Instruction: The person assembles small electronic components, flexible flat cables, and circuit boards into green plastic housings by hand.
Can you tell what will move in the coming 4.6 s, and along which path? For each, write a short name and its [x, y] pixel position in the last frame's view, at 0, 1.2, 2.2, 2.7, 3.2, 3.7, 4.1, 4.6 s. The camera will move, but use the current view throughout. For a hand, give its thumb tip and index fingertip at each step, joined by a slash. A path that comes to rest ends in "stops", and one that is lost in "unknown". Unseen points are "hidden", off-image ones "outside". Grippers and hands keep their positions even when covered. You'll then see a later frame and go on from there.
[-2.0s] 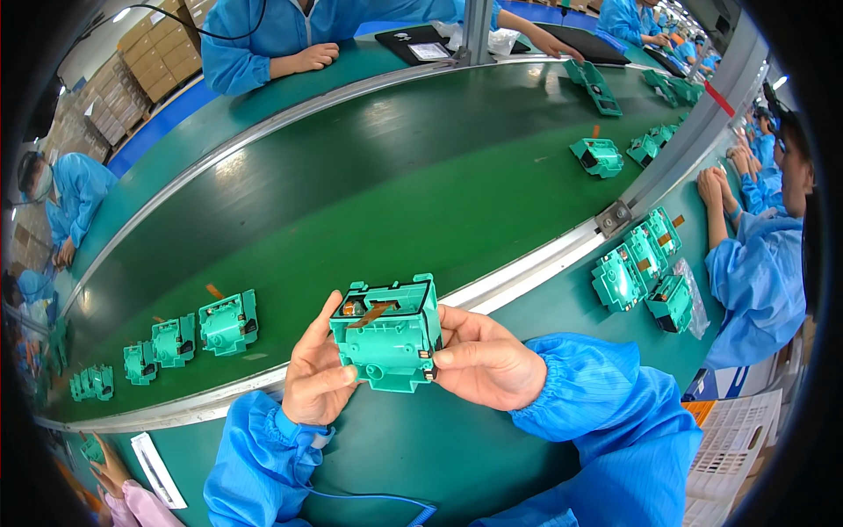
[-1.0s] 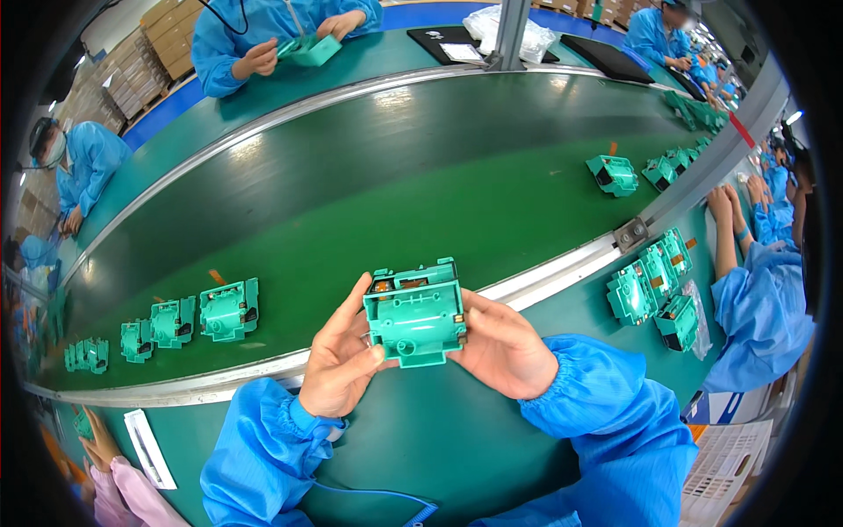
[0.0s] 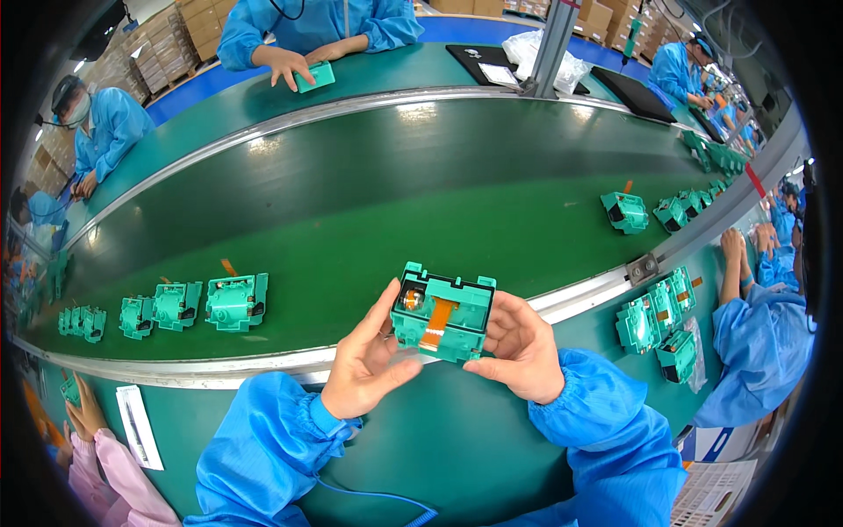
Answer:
green plastic housing with flex cable: [443, 314] [390, 331] [306, 284] [270, 299] stops
green plastic housing with flex cable: [624, 211] [624, 211] [616, 218] [557, 242] [451, 339] [447, 324] [453, 324] [454, 324]
left hand: [422, 369]/[397, 283] [328, 314]/[405, 303] [320, 293]/[289, 260] [427, 360]/[426, 326] [418, 377]/[405, 295] [415, 359]/[400, 288] [422, 355]/[407, 289] [425, 358]/[405, 288]
right hand: [469, 368]/[479, 289] [446, 402]/[470, 346] [632, 245]/[623, 177] [588, 266]/[569, 196] [495, 371]/[496, 305] [501, 336]/[483, 290] [498, 326]/[472, 308] [496, 341]/[472, 301]

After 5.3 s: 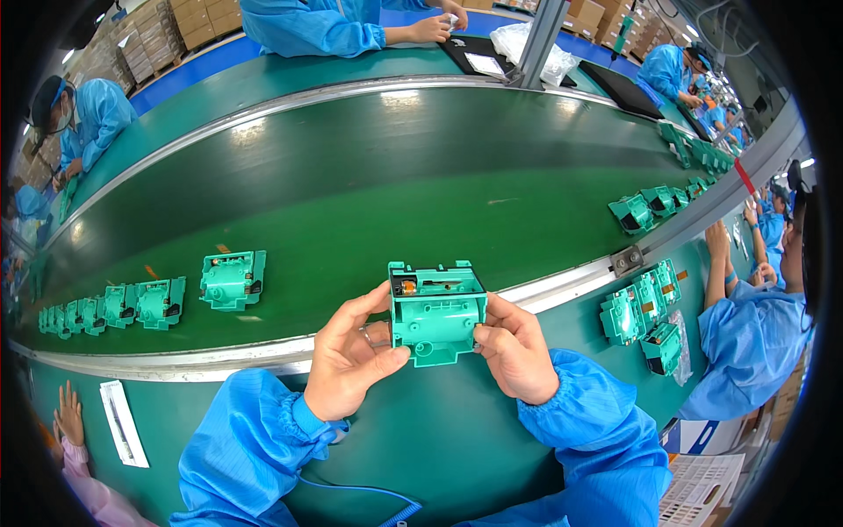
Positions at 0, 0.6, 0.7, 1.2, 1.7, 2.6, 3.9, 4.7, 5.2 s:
green plastic housing with flex cable: [437, 312] [435, 314] [434, 316] [441, 322] [437, 318] [419, 328] [295, 259] [271, 267] [237, 271]
green plastic housing with flex cable: [631, 213] [631, 213] [631, 213] [631, 213] [631, 213] [631, 213] [631, 213] [610, 225] [419, 370]
left hand: [409, 357]/[387, 280] [405, 359]/[389, 281] [404, 359]/[387, 281] [400, 352]/[394, 279] [393, 336]/[398, 282] [419, 378]/[363, 290] [310, 287]/[279, 232] [299, 286]/[258, 234] [407, 394]/[391, 285]
right hand: [474, 333]/[457, 289] [471, 332]/[453, 289] [471, 333]/[452, 290] [477, 338]/[455, 293] [481, 321]/[455, 291] [453, 371]/[442, 351] [469, 375]/[464, 329] [618, 255]/[601, 201] [454, 391]/[451, 310]

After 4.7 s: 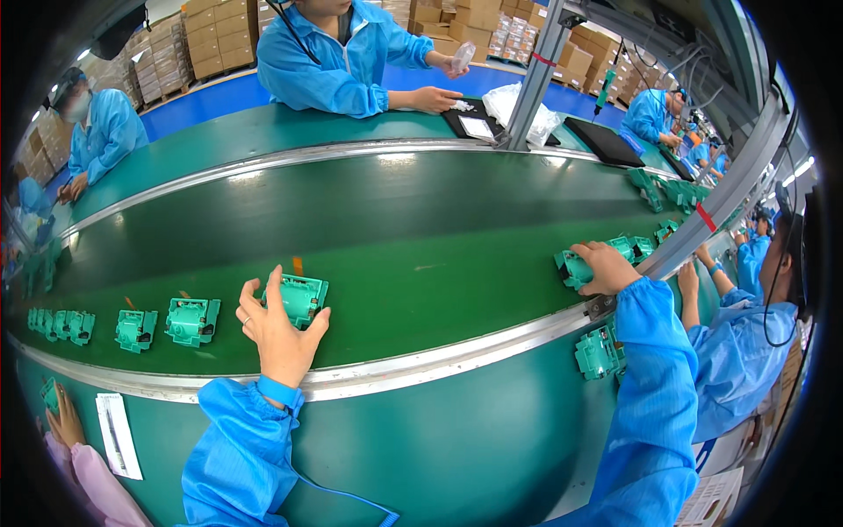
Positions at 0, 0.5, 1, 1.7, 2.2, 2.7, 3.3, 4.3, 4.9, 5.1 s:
green plastic housing with flex cable: [577, 267] [426, 363] [416, 349] [416, 339] [422, 337] [422, 337] [421, 343] [368, 334] [335, 288] [317, 293]
left hand: [313, 318]/[281, 272] [408, 398]/[395, 317] [391, 382]/[386, 313] [394, 374]/[381, 308] [399, 377]/[388, 311] [399, 382]/[387, 319] [396, 363]/[392, 316] [321, 336]/[386, 322] [339, 312]/[312, 276] [319, 310]/[292, 272]
right hand: [587, 293]/[571, 247] [444, 400]/[441, 333] [428, 389]/[447, 320] [454, 359]/[450, 308] [458, 359]/[451, 311] [458, 361]/[452, 307] [457, 356]/[442, 339] [443, 374]/[442, 358] [486, 352]/[477, 309] [588, 274]/[579, 225]

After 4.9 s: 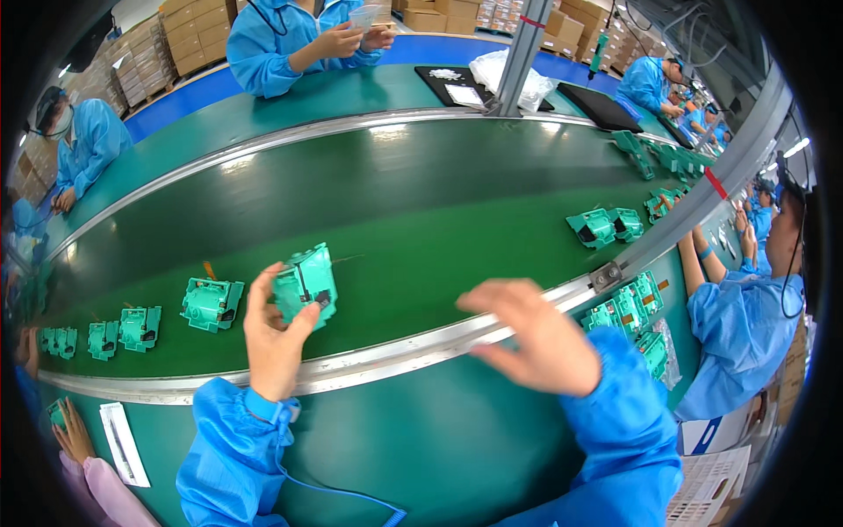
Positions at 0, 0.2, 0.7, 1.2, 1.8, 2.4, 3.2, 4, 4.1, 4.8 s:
green plastic housing with flex cable: [304, 286] [289, 290] [275, 293] [191, 313] stops
green plastic housing with flex cable: [591, 228] [591, 228] [590, 234] [414, 343] [388, 341] [389, 340] [400, 340] [394, 341] [394, 344] [383, 348]
left hand: [318, 309]/[290, 270] [301, 307]/[269, 267] [293, 305]/[257, 269] [393, 380]/[376, 312] [376, 378]/[365, 304] [372, 375]/[361, 306] [381, 378]/[371, 312] [375, 367]/[369, 306] [374, 362]/[370, 306] [382, 373]/[369, 309]
right hand: [483, 348]/[471, 301] [596, 253]/[585, 199] [609, 259]/[589, 212] [452, 373]/[436, 302] [414, 371]/[427, 309] [438, 358]/[437, 296] [446, 351]/[436, 299] [439, 361]/[433, 310] [440, 353]/[430, 316] [423, 373]/[425, 331]

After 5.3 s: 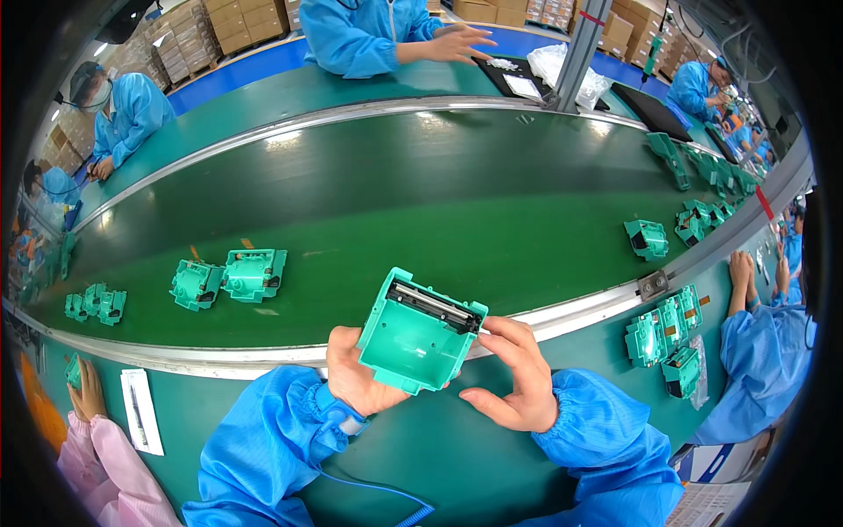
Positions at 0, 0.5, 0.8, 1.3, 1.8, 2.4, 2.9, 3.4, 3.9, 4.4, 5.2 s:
green plastic housing with flex cable: [420, 332] [339, 260] [329, 263] [267, 276] stops
green plastic housing with flex cable: [645, 238] [645, 238] [642, 241] [625, 227] [469, 341] [468, 333] [470, 318] [475, 319] [468, 321] [454, 349] [448, 346]
left hand: [354, 325]/[432, 304] [355, 283]/[312, 230] [345, 277]/[301, 229] [358, 275]/[313, 233] [443, 371]/[435, 296] [438, 359]/[431, 290] [437, 354]/[421, 282] [441, 357]/[427, 288] [436, 359]/[422, 291] [445, 384]/[448, 325] [439, 382]/[457, 338]
right hand: [462, 394]/[480, 336] [564, 307]/[569, 251] [653, 263]/[649, 202] [632, 259]/[627, 201] [478, 374]/[488, 308] [479, 368]/[503, 300] [504, 335]/[499, 286] [505, 336]/[497, 287] [513, 329]/[520, 273] [487, 367]/[492, 337] [528, 331]/[513, 291]

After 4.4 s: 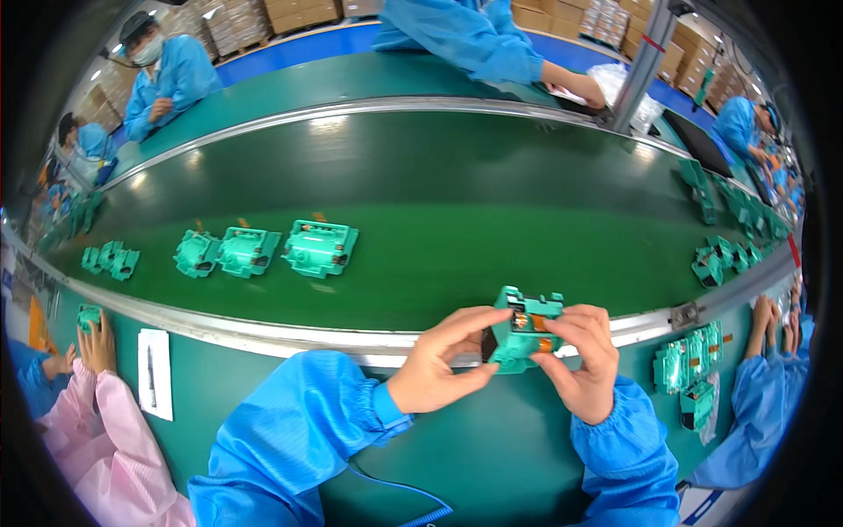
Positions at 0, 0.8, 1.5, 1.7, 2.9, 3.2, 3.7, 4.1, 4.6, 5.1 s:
green plastic housing with flex cable: [523, 329] [516, 327] [527, 308] [526, 304] [484, 316] [432, 289] [298, 255] [360, 240] stops
green plastic housing with flex cable: [707, 267] [707, 267] [707, 267] [707, 267] [707, 267] [707, 267] [707, 267] [698, 258] [713, 248] [515, 314]
left hand: [491, 371]/[505, 313] [485, 369]/[512, 326] [492, 357]/[522, 327] [493, 343]/[497, 287] [428, 310]/[486, 294] [439, 316]/[413, 252] [324, 278]/[262, 220] [460, 312]/[465, 266] [488, 339]/[498, 302] [466, 334]/[486, 305]
right hand: [533, 359]/[545, 328] [577, 327]/[564, 289] [587, 314]/[578, 277] [589, 309]/[589, 269] [518, 383]/[568, 308] [567, 404]/[599, 340] [656, 248]/[673, 179] [679, 287]/[697, 239] [677, 271]/[681, 214] [496, 378]/[547, 267]

